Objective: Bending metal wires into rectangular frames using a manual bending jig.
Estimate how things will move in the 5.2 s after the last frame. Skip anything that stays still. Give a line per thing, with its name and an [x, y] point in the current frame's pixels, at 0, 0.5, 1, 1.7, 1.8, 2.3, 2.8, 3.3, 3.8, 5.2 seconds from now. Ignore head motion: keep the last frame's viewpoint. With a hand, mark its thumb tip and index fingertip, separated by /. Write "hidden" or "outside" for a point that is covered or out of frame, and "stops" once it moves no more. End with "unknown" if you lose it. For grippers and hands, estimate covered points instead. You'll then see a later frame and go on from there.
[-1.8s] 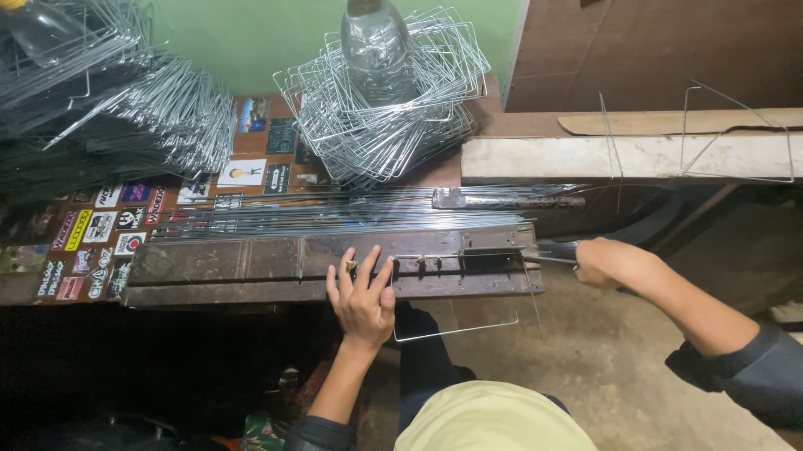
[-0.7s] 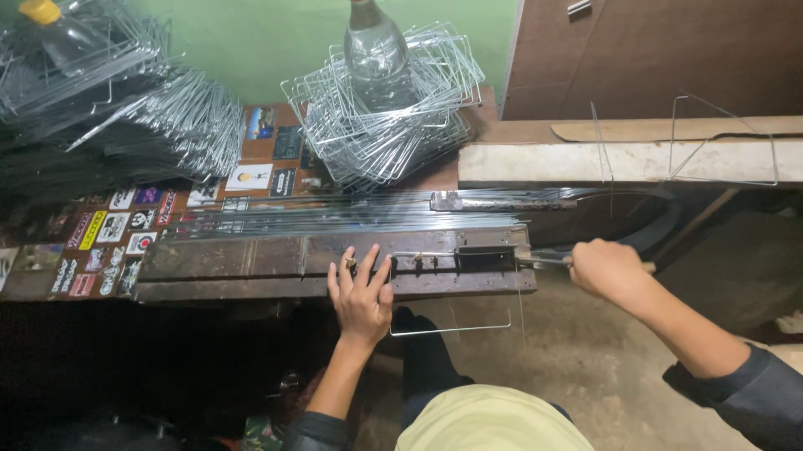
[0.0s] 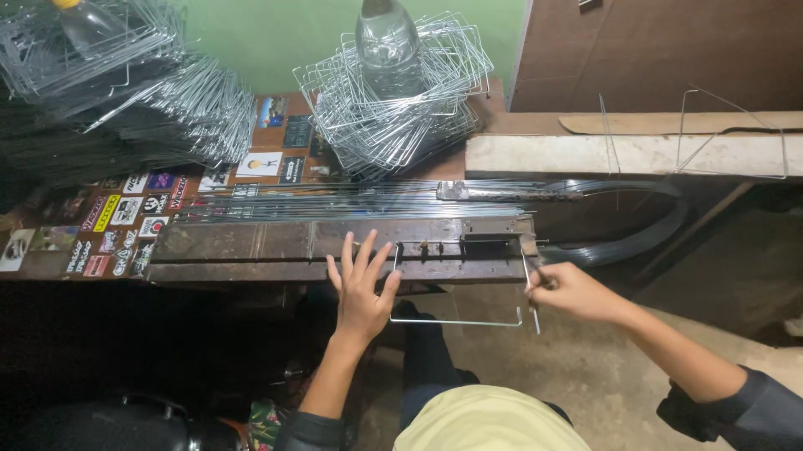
bent rectangular wire frame: [462, 284] [469, 279] [462, 289] [464, 282] [467, 287] [475, 298] [480, 298] [479, 304] stops
metal rod bending tool: [543, 276] [539, 274] [533, 292] [532, 249] [542, 239] [549, 241] [547, 236] [539, 230] [546, 235] [562, 241]
left hand: [397, 275]/[390, 248] [415, 286]/[403, 250] [413, 286]/[404, 252] [413, 286]/[415, 284] [420, 294]/[425, 292] [436, 308]/[439, 303] [443, 313]/[434, 304] [433, 274]/[430, 243] [440, 274]/[436, 247] [437, 277]/[436, 247]
right hand: [529, 292]/[529, 296] [520, 294]/[544, 298] [513, 320]/[532, 318] [518, 259]/[519, 247] [526, 252]/[522, 242] [525, 245]/[525, 242] [523, 241]/[526, 242] [525, 240]/[527, 238] [529, 239]/[533, 228] [548, 248]/[549, 239]

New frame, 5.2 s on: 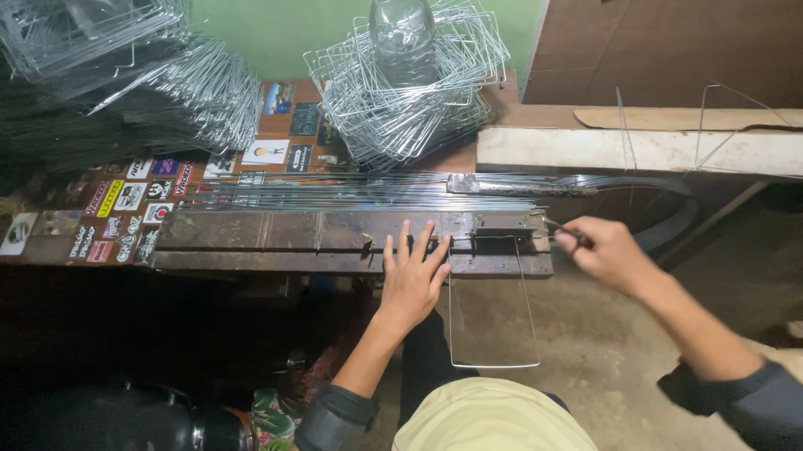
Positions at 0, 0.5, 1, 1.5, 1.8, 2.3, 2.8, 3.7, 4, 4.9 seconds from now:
metal rod bending tool: [575, 234] [596, 206] [568, 188] [572, 189] [572, 196] [564, 192] [559, 196] [586, 226] [594, 249] [585, 271]
left hand: [448, 267]/[448, 237] [449, 271]/[448, 240] [450, 274]/[448, 241] [449, 274]/[448, 242] [448, 275]/[446, 242] [448, 281]/[448, 243] [450, 290]/[448, 244] [450, 284]/[447, 238] stops
right hand: [560, 241]/[562, 232] [590, 209]/[602, 197] [568, 188]/[573, 187] [574, 205]/[561, 184] [576, 213]/[575, 196] [571, 183]/[583, 184] [573, 198]/[570, 186] [602, 238]/[609, 234] [601, 268]/[607, 269] [590, 286]/[601, 295]

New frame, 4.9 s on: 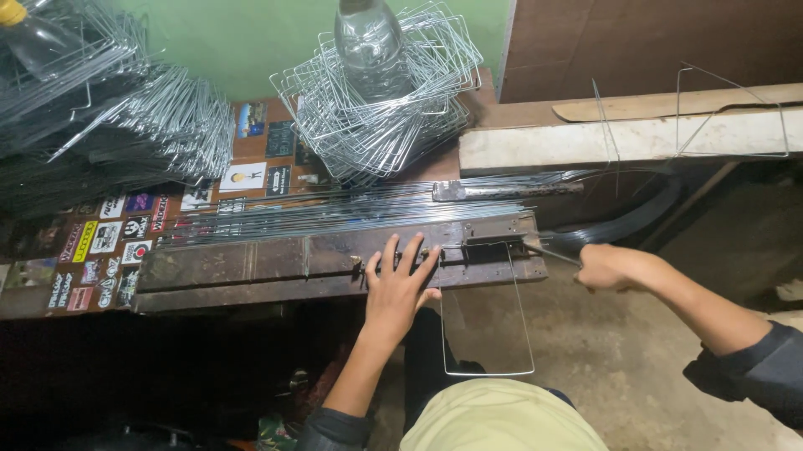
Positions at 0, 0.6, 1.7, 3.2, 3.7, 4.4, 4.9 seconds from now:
bent rectangular wire frame: [482, 309] [483, 312] [491, 312] [477, 303] [460, 300] [432, 277] [446, 268]
metal rod bending tool: [578, 263] [559, 283] [552, 277] [550, 268] [527, 262] [517, 248] [507, 246]
left hand: [440, 294]/[436, 249] [442, 302]/[438, 255] [447, 311]/[453, 299] [402, 262]/[419, 268] [405, 263]/[413, 277] [334, 247]/[345, 251] [381, 245]/[394, 246]
right hand: [585, 278]/[597, 286] [537, 286]/[559, 303] [536, 305]/[523, 298] [531, 295]/[515, 280] [513, 290]/[500, 279] [498, 276]/[491, 274] [493, 271]/[487, 268]

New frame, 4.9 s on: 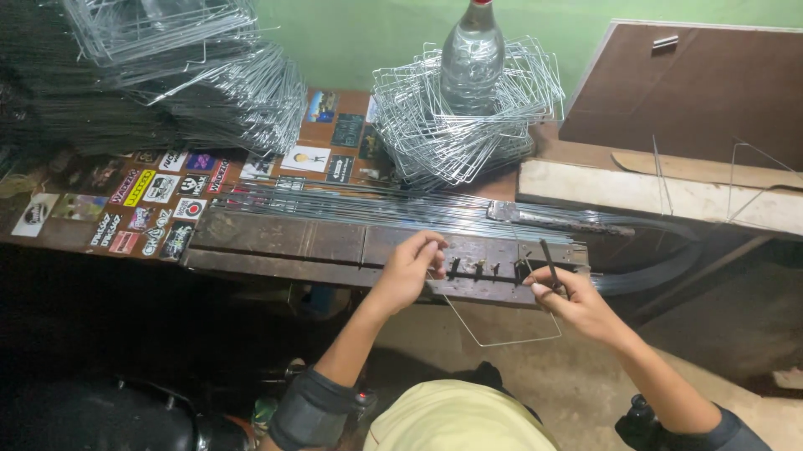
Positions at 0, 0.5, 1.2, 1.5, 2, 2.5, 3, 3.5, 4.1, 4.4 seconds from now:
bent rectangular wire frame: [492, 278] [487, 271] [492, 294] [493, 302] [492, 311] [491, 318] [494, 319] [502, 322] [515, 294] [509, 301]
metal rod bending tool: [552, 269] [558, 267] [548, 285] [549, 287] [548, 289] [542, 293] [553, 294] [584, 299] [658, 303] [590, 295]
left hand: [436, 244]/[446, 248] [420, 237]/[425, 240] [447, 261]/[455, 269] [442, 272]/[450, 276] [441, 283]/[454, 286] [445, 285]/[456, 288] [437, 277]/[451, 280] [437, 278]/[448, 280] [407, 256]/[413, 259] [437, 255]/[454, 260]
right hand: [536, 290]/[527, 287] [538, 285]/[526, 278] [533, 299]/[522, 289] [535, 299]/[526, 291] [536, 303]/[530, 297] [535, 306]/[528, 300] [538, 309]/[535, 298] [556, 315]/[545, 303] [614, 287]/[606, 283] [554, 296]/[545, 290]

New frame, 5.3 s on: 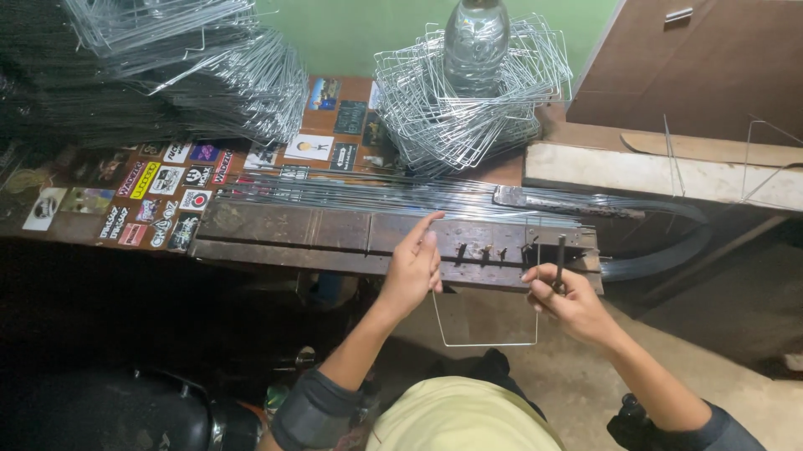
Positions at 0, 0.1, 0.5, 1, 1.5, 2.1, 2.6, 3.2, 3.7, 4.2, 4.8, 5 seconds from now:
bent rectangular wire frame: [487, 281] [485, 279] [476, 287] [475, 280] [475, 287] [480, 276] [480, 283] [490, 285] [497, 259] [510, 258] stops
metal rod bending tool: [560, 266] [551, 266] [550, 266] [555, 267] [539, 280] [552, 264] [569, 285] [566, 274] [602, 259] [643, 269] [624, 255] [630, 243]
left hand: [434, 235]/[444, 216] [437, 240]/[449, 219] [420, 226]/[432, 235] [418, 229]/[426, 240] [436, 249]/[423, 273] [423, 235]/[430, 245] [414, 234]/[420, 244] [424, 241]/[432, 248] [420, 233]/[429, 239] [426, 234]/[433, 238] [431, 240]/[442, 244] [425, 233]/[434, 237]
right hand: [535, 286]/[525, 285] [530, 285]/[518, 283] [527, 288]/[513, 267] [533, 286]/[518, 274] [521, 297]/[502, 283] [533, 284]/[519, 262] [545, 300]/[528, 280] [545, 294]/[530, 273] [574, 275]/[559, 263] [598, 278]/[583, 264] [591, 271]/[572, 259] [599, 264]/[584, 228]

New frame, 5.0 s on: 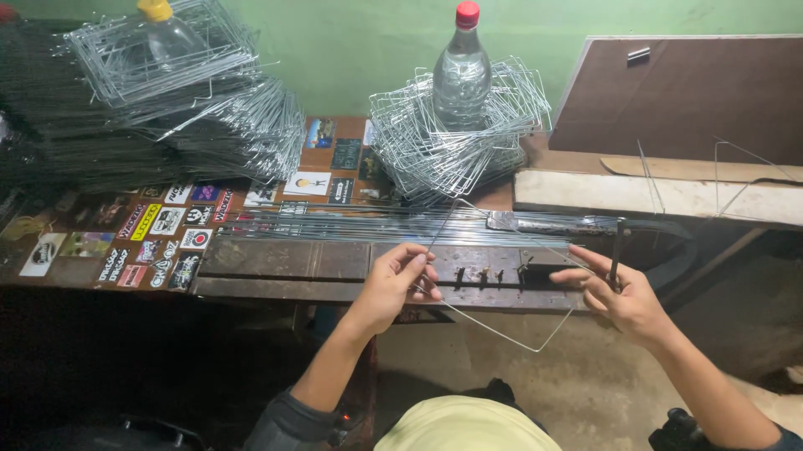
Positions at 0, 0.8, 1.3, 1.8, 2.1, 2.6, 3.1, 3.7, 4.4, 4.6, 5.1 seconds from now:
bent rectangular wire frame: [499, 274] [472, 95] [463, 75] hidden hidden hidden hidden hidden hidden hidden hidden
metal rod bending tool: [616, 258] [587, 234] [559, 253] [550, 230] [535, 229] [537, 225] [581, 221] [685, 280] [635, 293] [625, 282] [618, 267]
straight metal wire: hidden hidden hidden hidden hidden hidden [482, 221] [505, 265] [626, 282] [620, 277] [617, 267]
left hand: [422, 257]/[431, 261] [385, 113]/[394, 118] [400, 75]/[406, 79] [380, 139]/[365, 127] [381, 203]/[379, 165] [429, 255]/[422, 238] [427, 259]/[413, 229] [403, 256]/[400, 251] [498, 273]/[510, 263] [479, 271]/[491, 257] [484, 270]/[491, 259]
right hand: [589, 280]/[573, 246] [572, 259]/[572, 244] [551, 271]/[552, 265] [559, 243]/[550, 233] [550, 242]/[537, 234] [555, 242]/[533, 228] [599, 241]/[584, 216] [687, 288]/[686, 274] [636, 299]/[627, 279] [631, 289]/[623, 272] [635, 283]/[620, 264]

